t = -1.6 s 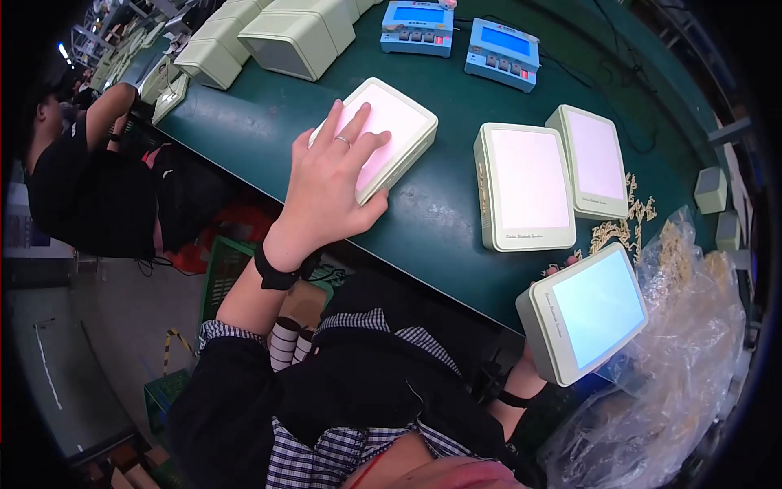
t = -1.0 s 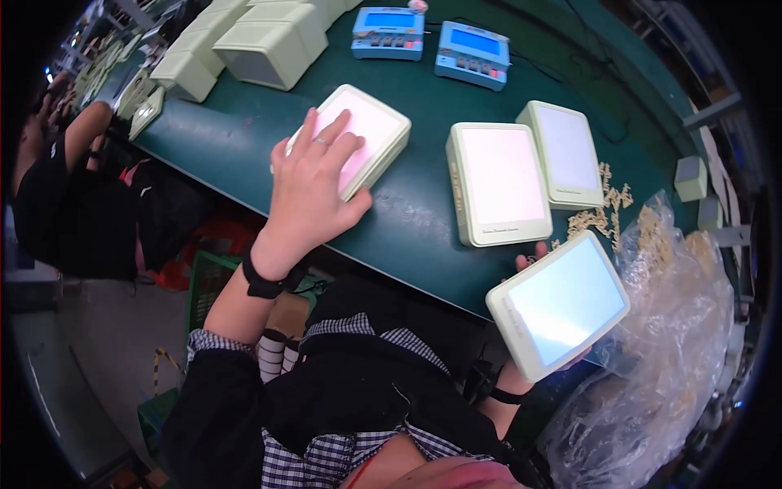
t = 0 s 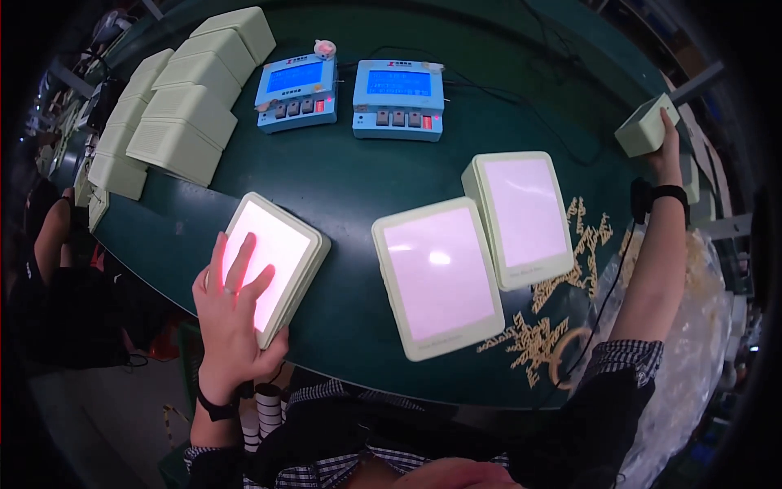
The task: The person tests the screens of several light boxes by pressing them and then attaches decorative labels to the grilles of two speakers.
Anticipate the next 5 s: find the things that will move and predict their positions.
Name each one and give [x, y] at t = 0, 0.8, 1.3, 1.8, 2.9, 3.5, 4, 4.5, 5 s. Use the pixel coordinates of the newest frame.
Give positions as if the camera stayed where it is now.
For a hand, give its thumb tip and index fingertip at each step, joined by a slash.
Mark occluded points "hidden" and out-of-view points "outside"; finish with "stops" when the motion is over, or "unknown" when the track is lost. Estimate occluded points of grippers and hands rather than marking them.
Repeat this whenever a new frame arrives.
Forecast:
pale green light-box speaker: [645, 126] [675, 180] stops
pale green light-box speaker: [274, 267] [290, 240] [287, 244] [453, 348] [545, 368] [692, 338] [670, 163] [640, 118] [640, 122]
pale green light-box speaker: [192, 112] [192, 112] [192, 112] [192, 112] [275, 201] [290, 202] [256, 202] stops
pale green light-box speaker: [175, 149] [175, 149] [175, 149] [175, 149] [245, 256] [272, 271] [256, 274] stops
gold script logo label: hidden hidden hidden hidden [498, 348] [498, 348] [477, 352] [387, 394] [292, 408]
left hand: [276, 327]/[268, 268] [291, 311]/[285, 257] [290, 319]/[247, 240] [302, 311]/[265, 198] [269, 269]/[258, 166] [257, 311]/[302, 260] [434, 389]/[462, 361] [379, 397]/[383, 388] [296, 403]/[270, 399]

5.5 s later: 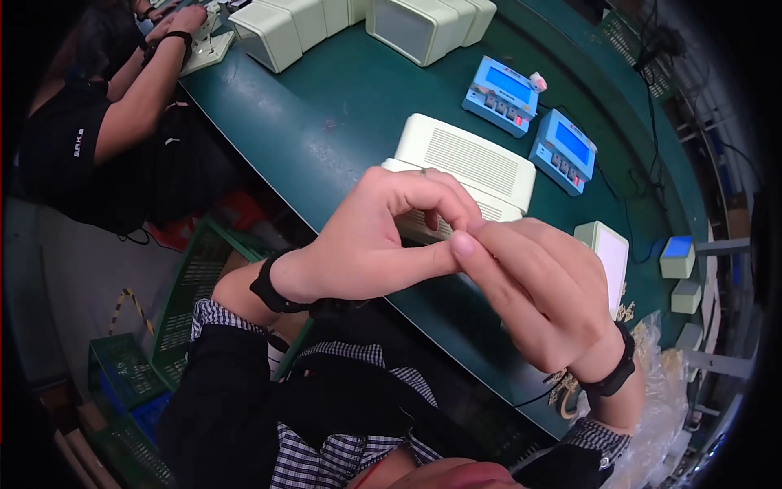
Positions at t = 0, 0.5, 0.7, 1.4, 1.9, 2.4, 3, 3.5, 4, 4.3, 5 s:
pale green light-box speaker: [467, 159] [467, 159] [467, 159] [467, 159] [467, 159] [467, 159] [457, 158] [466, 153] [464, 163] [466, 159] [448, 152]
gold script logo label: [473, 236] [465, 159] [461, 161] [464, 160] [464, 163] [467, 161] [463, 161] [467, 161] [473, 167] [477, 161] [438, 147]
left hand: [459, 267]/[465, 249] [382, 178]/[385, 143] [382, 186]/[386, 151] [381, 193]/[384, 159] [382, 192]/[384, 155] [434, 138]/[442, 117] [459, 140]/[464, 133] [458, 157]/[467, 142] [464, 163]/[461, 151] [475, 164]/[460, 149] [438, 151]/[442, 142]
right hand: [465, 285]/[451, 247] [465, 167]/[467, 153] [461, 168]/[462, 154] [463, 168]/[464, 152] [465, 171]/[463, 155] [464, 179]/[457, 161] [478, 175]/[459, 155] [488, 199]/[480, 156] [481, 160]/[482, 151] [481, 164]/[481, 153] [458, 156]/[454, 133]

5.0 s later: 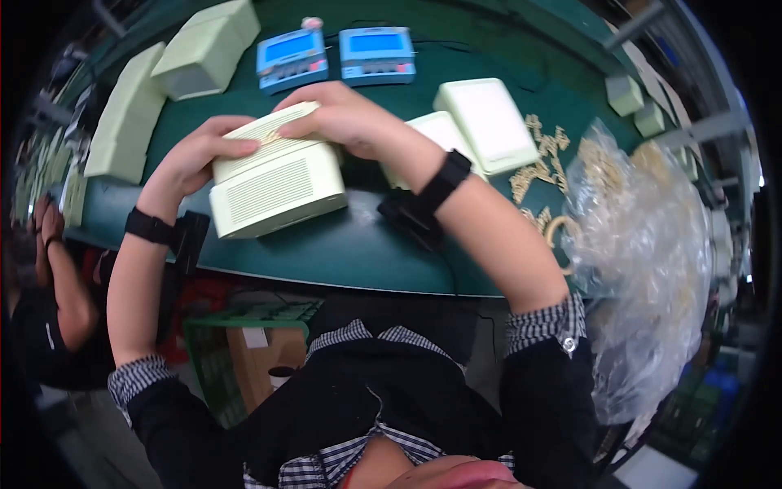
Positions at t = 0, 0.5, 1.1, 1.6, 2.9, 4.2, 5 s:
pale green light-box speaker: [269, 137] [280, 136] [317, 136] [318, 138] [326, 146] stops
pale green light-box speaker: [277, 191] [277, 191] [323, 193] [324, 195] [312, 225] [310, 218] [325, 215]
gold script logo label: [270, 137] [317, 143] stops
gold script logo label: hidden hidden hidden [530, 220] [336, 221] [322, 221] [326, 219]
left hand: [258, 143]/[271, 131] [236, 205]/[212, 149] [294, 228]/[273, 167] [297, 232]/[277, 170] [325, 258]/[302, 189] [309, 217]/[300, 194] [319, 228]/[296, 201]
right hand: [276, 133]/[272, 119] [555, 254]/[559, 232] [518, 236]/[529, 223] [529, 231]/[538, 215] [363, 236]/[329, 218] [357, 229]/[325, 219] [338, 208]/[340, 177]

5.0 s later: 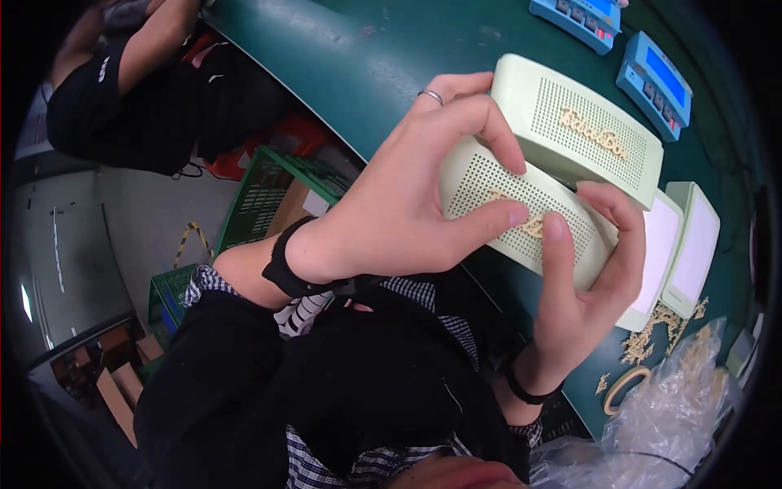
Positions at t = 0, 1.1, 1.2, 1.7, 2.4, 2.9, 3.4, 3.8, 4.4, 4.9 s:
pale green light-box speaker: [654, 257] [654, 257] [654, 257] [654, 257] [654, 257] [654, 257] [654, 257] [654, 257] [654, 257] [638, 264]
pale green light-box speaker: [577, 130] [577, 130] [577, 130] [496, 52] [451, 76] [452, 77] [453, 74] [451, 77] [482, 27] [462, 32]
pale green light-box speaker: [528, 215] [506, 182] [492, 198] [491, 220] [473, 221] [470, 220] [466, 219] [466, 221] [495, 187] [507, 167]
gold script logo label: [523, 218] [518, 192] [499, 197] hidden hidden hidden hidden hidden hidden hidden
left hand: [499, 213]/[502, 162] [500, 169]/[466, 99] [507, 120]/[486, 27] [436, 68]/[479, 17] [423, 110]/[492, 31] [425, 109]/[485, 26] [424, 105]/[481, 22] [423, 106]/[481, 24] [464, 76]/outside [484, 236]/[555, 191]
right hand: [544, 217]/[574, 187] [535, 203]/[570, 171] [521, 215]/[562, 180] [472, 293]/[485, 266] [475, 288]/[517, 173] unknown

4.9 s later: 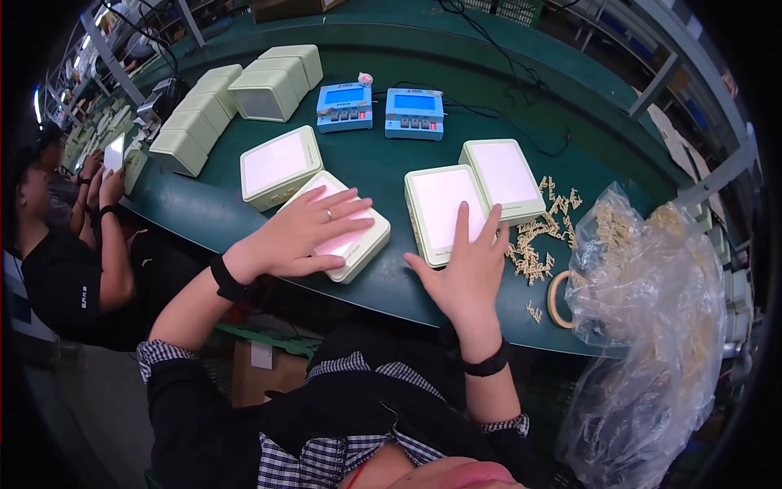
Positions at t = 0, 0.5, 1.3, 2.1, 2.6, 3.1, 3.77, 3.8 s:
pale green light-box speaker: [448, 213] [442, 265] [427, 264] [436, 268] stops
left hand: [346, 271]/[370, 220] [442, 315]/[420, 242] [428, 355]/[403, 228] unknown
right hand: [424, 251]/[469, 200] [426, 322]/[444, 273] [430, 286]/[460, 226] [440, 278]/[475, 227] [460, 304]/[489, 241] [456, 304]/[491, 237] [425, 332]/[471, 260] [417, 338]/[458, 267]

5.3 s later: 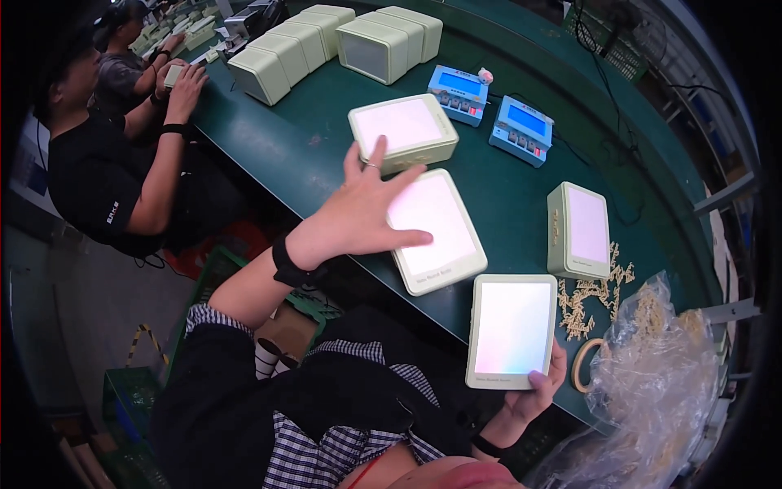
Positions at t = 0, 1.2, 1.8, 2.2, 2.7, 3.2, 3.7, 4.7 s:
pale green light-box speaker: [513, 331] [552, 370] [549, 357] [572, 342] [690, 240] [669, 209] [672, 198] [672, 198]
pale green light-box speaker: [579, 231] [579, 231] [579, 231] [579, 231] [579, 231] [579, 231] [579, 231] [541, 194]
pale green light-box speaker: [403, 132] [387, 183] [369, 212] [404, 160] stops
pale green light-box speaker: [435, 232] [435, 232] [435, 232] [494, 269] [483, 235] [472, 242] [479, 237] [494, 242]
left hand: [420, 240]/[411, 165] [414, 249]/[415, 209] [354, 278]/[387, 213] [452, 350]/[482, 288] [419, 275]/[458, 229] [416, 282]/[457, 227] [425, 278]/[466, 220] [511, 104]/[544, 140]
right hand: [533, 375]/[545, 336] [567, 406]/[565, 350] [564, 398]/[563, 347] [578, 392]/[583, 351] [711, 246]/[711, 239] [673, 199]/[684, 204] [594, 204]/[616, 205] [573, 266]/[592, 183]

